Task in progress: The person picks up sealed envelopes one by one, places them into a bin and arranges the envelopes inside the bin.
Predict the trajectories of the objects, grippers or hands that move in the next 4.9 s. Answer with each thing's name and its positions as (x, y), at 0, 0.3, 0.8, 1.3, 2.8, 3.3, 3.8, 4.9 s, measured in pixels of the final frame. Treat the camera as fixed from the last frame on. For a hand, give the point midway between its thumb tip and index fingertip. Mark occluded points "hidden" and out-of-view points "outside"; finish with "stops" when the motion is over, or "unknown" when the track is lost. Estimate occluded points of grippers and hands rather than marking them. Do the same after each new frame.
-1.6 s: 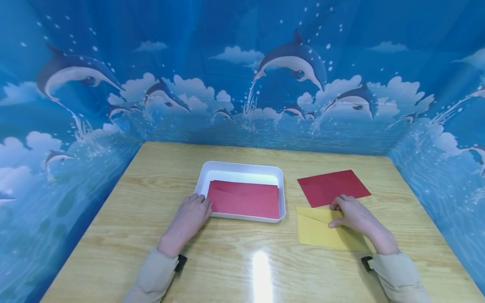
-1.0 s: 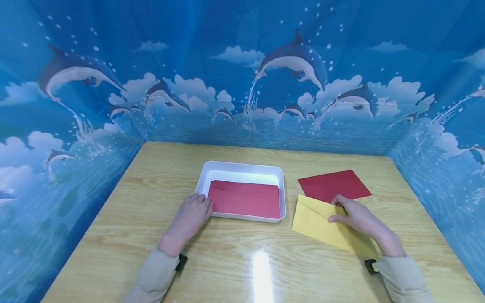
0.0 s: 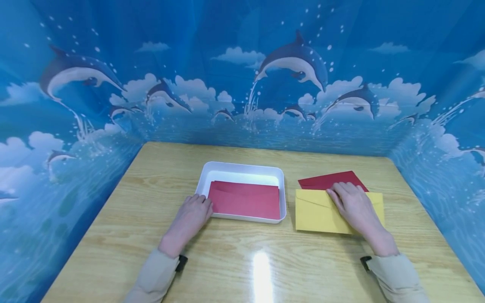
yellow envelope: (339, 212) (339, 205) (326, 196) (303, 186) (246, 192) (244, 200) stops
right hand: (331, 196) (329, 189) (317, 178) (296, 169) (250, 176) (251, 186) (275, 180) (330, 192)

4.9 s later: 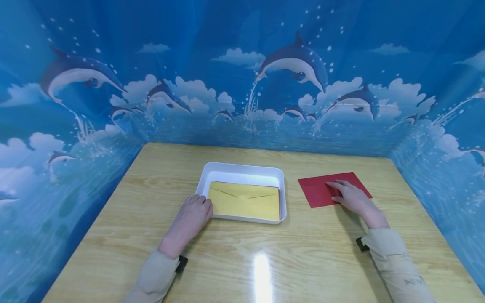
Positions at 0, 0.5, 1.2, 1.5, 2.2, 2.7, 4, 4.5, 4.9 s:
red envelope: (334, 189) (333, 193) (331, 200) (331, 207) (332, 213) (331, 213) (333, 211) (339, 203) (338, 199)
right hand: (330, 192) (327, 194) (325, 202) (324, 209) (325, 213) (323, 205) (327, 192) (331, 184) (328, 179)

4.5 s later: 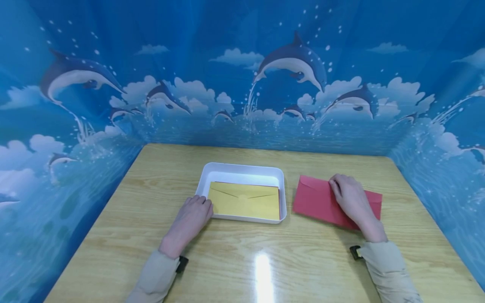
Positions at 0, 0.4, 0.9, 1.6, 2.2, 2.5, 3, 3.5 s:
red envelope: (338, 202) (336, 198) (325, 192) (312, 191) (289, 189) (274, 188) (254, 181) (246, 193)
right hand: (330, 183) (327, 179) (317, 171) (304, 171) (282, 169) (274, 171) (257, 166) (245, 176)

